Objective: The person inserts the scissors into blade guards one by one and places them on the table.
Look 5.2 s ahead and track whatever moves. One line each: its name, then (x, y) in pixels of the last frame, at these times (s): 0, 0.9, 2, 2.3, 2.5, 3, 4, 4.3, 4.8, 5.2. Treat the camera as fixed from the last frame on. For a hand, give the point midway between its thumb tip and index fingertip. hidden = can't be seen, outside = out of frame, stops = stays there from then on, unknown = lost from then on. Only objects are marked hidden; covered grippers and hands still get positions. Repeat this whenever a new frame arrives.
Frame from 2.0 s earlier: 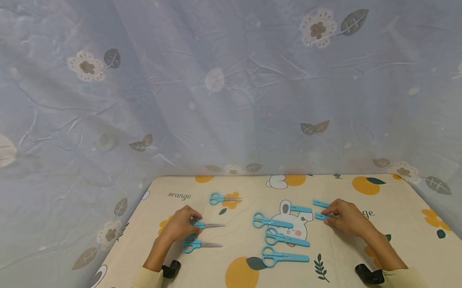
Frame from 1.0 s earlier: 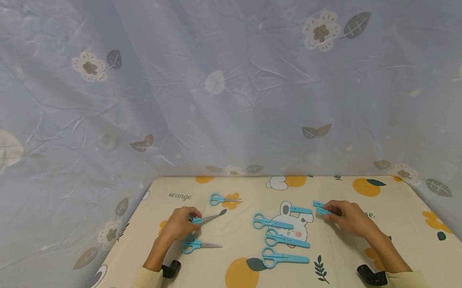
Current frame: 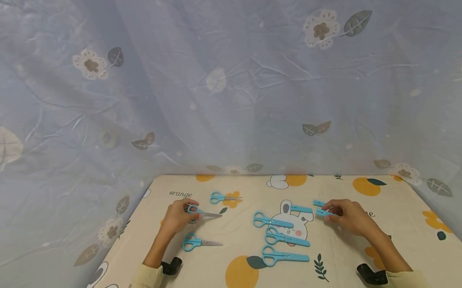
blue-handled scissors: (202, 214) (203, 216) (208, 216) (208, 215) (208, 214) (208, 209) (221, 203) (225, 203) (232, 202) (236, 202)
blue blade guard: (326, 214) (326, 215) (327, 217) (327, 217) (328, 217) (329, 215) (325, 211) (323, 210) (318, 208) (315, 207)
left hand: (199, 210) (201, 212) (203, 214) (203, 213) (203, 213) (203, 208) (216, 202) (220, 201) (227, 200) (231, 200)
right hand: (322, 214) (322, 215) (323, 216) (324, 217) (324, 217) (325, 216) (321, 212) (320, 211) (314, 209) (311, 208)

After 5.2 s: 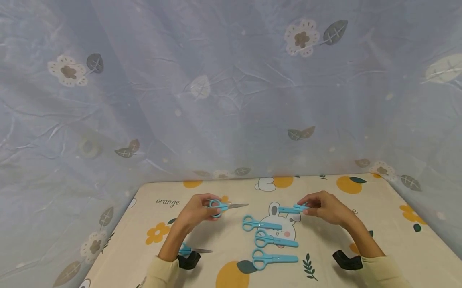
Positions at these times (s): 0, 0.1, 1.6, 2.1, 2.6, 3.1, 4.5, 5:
blue-handled scissors: (226, 207) (227, 207) (239, 209) (243, 209) (245, 208) (248, 208) (251, 209) (252, 209)
blue blade guard: (302, 208) (302, 208) (287, 209) (284, 208) (282, 209) (281, 210) (277, 211) (276, 210)
left hand: (221, 205) (222, 205) (234, 207) (237, 206) (239, 206) (242, 207) (245, 206) (246, 206)
right hand: (299, 209) (298, 209) (283, 208) (281, 207) (279, 208) (279, 209) (274, 210) (273, 209)

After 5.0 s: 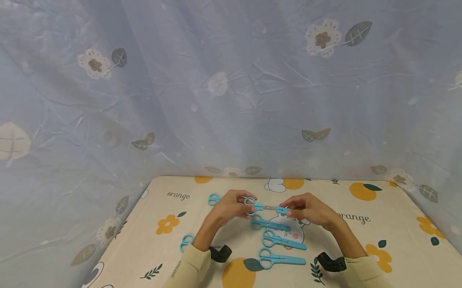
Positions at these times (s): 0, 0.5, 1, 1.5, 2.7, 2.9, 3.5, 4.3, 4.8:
blue-handled scissors: (261, 207) (263, 207) (266, 209) (267, 209) (269, 211) (269, 211) (269, 212) stops
blue blade guard: (285, 210) (285, 210) (283, 211) (283, 211) (283, 214) (282, 214) (281, 215) (280, 216) (278, 217)
left hand: (255, 204) (257, 204) (260, 205) (261, 206) (264, 209) stops

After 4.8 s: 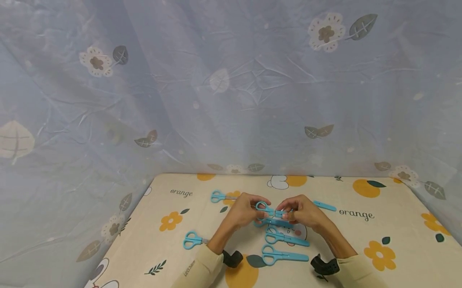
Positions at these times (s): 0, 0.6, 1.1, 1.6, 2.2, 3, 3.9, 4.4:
blue-handled scissors: (273, 212) (273, 212) (272, 213) (271, 214) (268, 218) (253, 222) (240, 227) (236, 226)
blue blade guard: (281, 214) (280, 215) (279, 216) (278, 217) (276, 220) (264, 225) (251, 230) (247, 228)
left hand: (268, 210) (269, 210) (268, 210) (265, 211) (260, 214) (245, 217) (231, 220) (229, 220)
right hand: (278, 212) (276, 212) (277, 214) (277, 215) (280, 219) (286, 223) (306, 227) (311, 228)

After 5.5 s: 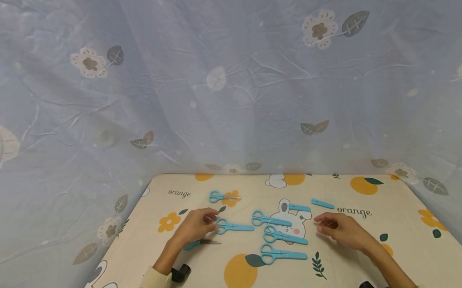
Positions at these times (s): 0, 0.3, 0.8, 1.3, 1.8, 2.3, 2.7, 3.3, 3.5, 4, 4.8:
blue blade guard: (300, 208) (300, 208) (300, 208) (300, 208) (300, 208) (299, 208) (299, 208) (299, 209) (299, 208) (303, 207) (312, 215)
left hand: (218, 220) (213, 222) (206, 225) (202, 231) (199, 233) (196, 238) (196, 240) (196, 243) (195, 244) (195, 243) (198, 234)
right hand: (313, 224) (315, 222) (315, 218) (308, 210) (301, 207) (296, 206) (295, 207) (295, 210) (296, 208) (301, 208) (310, 215)

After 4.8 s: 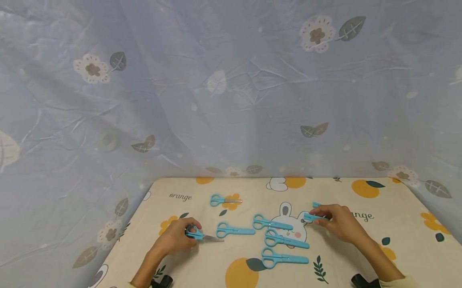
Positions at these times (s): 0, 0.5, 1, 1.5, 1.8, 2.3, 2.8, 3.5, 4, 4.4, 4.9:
blue-handled scissors: (201, 237) (201, 236) (202, 226) (206, 221) (211, 219) (219, 216) (228, 215) (241, 214) (246, 213) (250, 212) (254, 212)
blue blade guard: (313, 218) (317, 222) (317, 224) (314, 225) (313, 226) (310, 226) (305, 224) (298, 221) (294, 219) (293, 217) (290, 217)
left hand: (198, 238) (198, 233) (198, 221) (202, 217) (207, 215) (214, 213) (222, 211) (236, 210) (240, 209) (243, 208) (248, 209)
right hand: (311, 218) (315, 222) (314, 224) (313, 224) (312, 225) (308, 224) (302, 222) (295, 220) (293, 218) (291, 217) (289, 216)

